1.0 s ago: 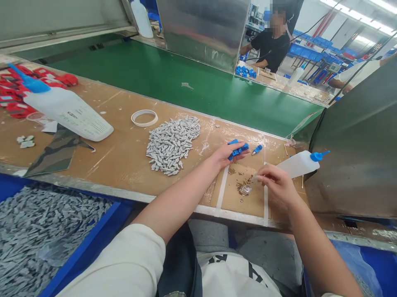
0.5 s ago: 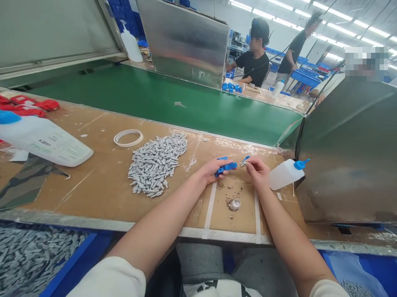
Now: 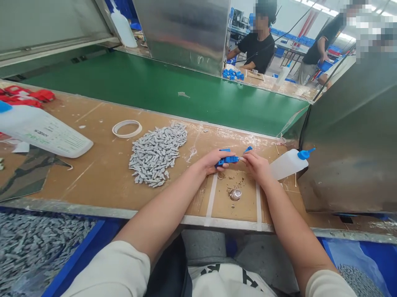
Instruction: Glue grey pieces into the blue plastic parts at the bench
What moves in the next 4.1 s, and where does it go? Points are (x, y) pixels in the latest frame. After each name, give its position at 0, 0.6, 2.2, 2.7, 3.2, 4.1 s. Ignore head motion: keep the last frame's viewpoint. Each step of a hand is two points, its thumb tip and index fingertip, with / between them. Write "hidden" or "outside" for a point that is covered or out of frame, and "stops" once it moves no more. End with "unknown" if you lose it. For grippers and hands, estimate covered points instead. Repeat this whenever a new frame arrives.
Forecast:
bunch of blue plastic parts: (227, 159) (227, 158) (225, 147) hidden hidden (231, 157)
small grey piece: hidden hidden hidden hidden (215, 154) (238, 192)
left hand: (236, 154)/(233, 157) (232, 145)/(227, 157) (232, 149)/(227, 153) unknown
right hand: (243, 158)/(241, 161) (237, 164)/(244, 172) (211, 156)/(218, 162) (176, 166)/(177, 165) (207, 160)/(209, 155) (242, 193)/(237, 195)

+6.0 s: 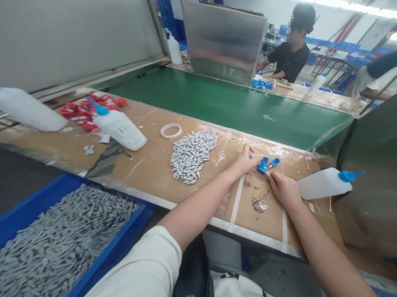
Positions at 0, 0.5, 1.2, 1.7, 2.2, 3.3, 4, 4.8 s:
bunch of blue plastic parts: (256, 163) (257, 166) (259, 170) (266, 166) (265, 167) (263, 170) (249, 154) hidden
small grey piece: hidden hidden (282, 189) (264, 207) (280, 178) (269, 177) hidden hidden
right hand: (269, 176)/(273, 184) (202, 168)/(202, 168) (282, 191)/(282, 188) (267, 209)/(267, 210) (282, 180)/(282, 179) (272, 181)/(271, 186) (235, 172)/(244, 176) (219, 171)/(217, 167)

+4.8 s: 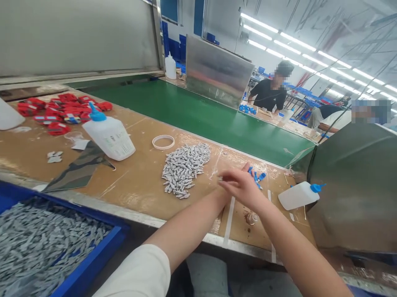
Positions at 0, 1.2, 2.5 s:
small grey piece: (220, 179) (266, 205) (262, 189)
right hand: (219, 183)/(217, 180) (268, 205)/(267, 206) (262, 190)/(263, 199)

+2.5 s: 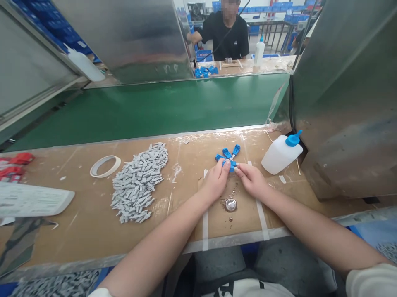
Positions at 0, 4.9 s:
right hand: (236, 169)/(241, 178) (180, 133)/(186, 141)

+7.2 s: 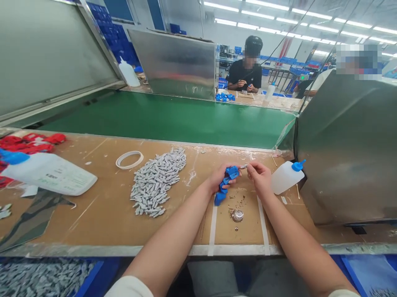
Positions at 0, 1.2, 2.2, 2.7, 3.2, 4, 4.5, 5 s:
bunch of blue plastic parts: (228, 177) (228, 176) (218, 169) (218, 166) (218, 163) (227, 171) (227, 176) (230, 171)
blue plastic part: (220, 197) (223, 220) stops
small grey piece: hidden hidden hidden hidden (210, 174) (237, 210) (249, 169) (243, 168)
left hand: (233, 164)/(242, 167) (229, 165)/(233, 174) (221, 159)/(218, 155) (225, 173)/(228, 162) (220, 151)/(224, 152) (236, 159)/(230, 158) (234, 162)/(232, 161) (234, 160)/(228, 165)
right hand: (247, 164)/(245, 166) (236, 178)/(234, 182) (237, 168)/(244, 177) (171, 182)/(171, 181) (211, 177)/(212, 176) (244, 210)/(242, 213) (251, 165)/(249, 164) (247, 166)/(245, 170)

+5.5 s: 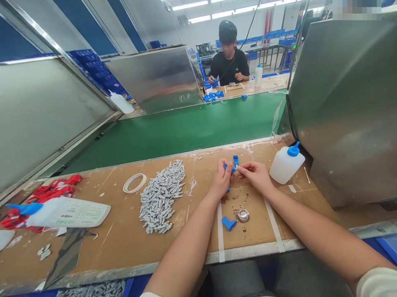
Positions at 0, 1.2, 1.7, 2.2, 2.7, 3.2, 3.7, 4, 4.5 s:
bunch of blue plastic parts: (228, 171) (198, 172) (210, 169) (216, 165) (223, 168) (226, 170) (231, 171) stops
small grey piece: hidden hidden hidden (205, 184) (245, 211) (241, 215) (244, 185) (239, 173) (238, 172)
left hand: (231, 163)/(229, 168) (181, 162)/(188, 162) (193, 165)/(190, 182) (219, 154)/(222, 162) (226, 157)/(225, 165) (228, 157)/(230, 162) (230, 162)/(233, 177) (231, 163)/(234, 177) (232, 165)/(231, 180)
right hand: (238, 168)/(239, 170) (243, 174)/(252, 180) (178, 199)/(182, 198) (204, 188)/(204, 180) (243, 211)/(252, 212) (246, 216)/(244, 216) (246, 186)/(248, 186) (240, 173)/(244, 173) (238, 173)/(245, 179)

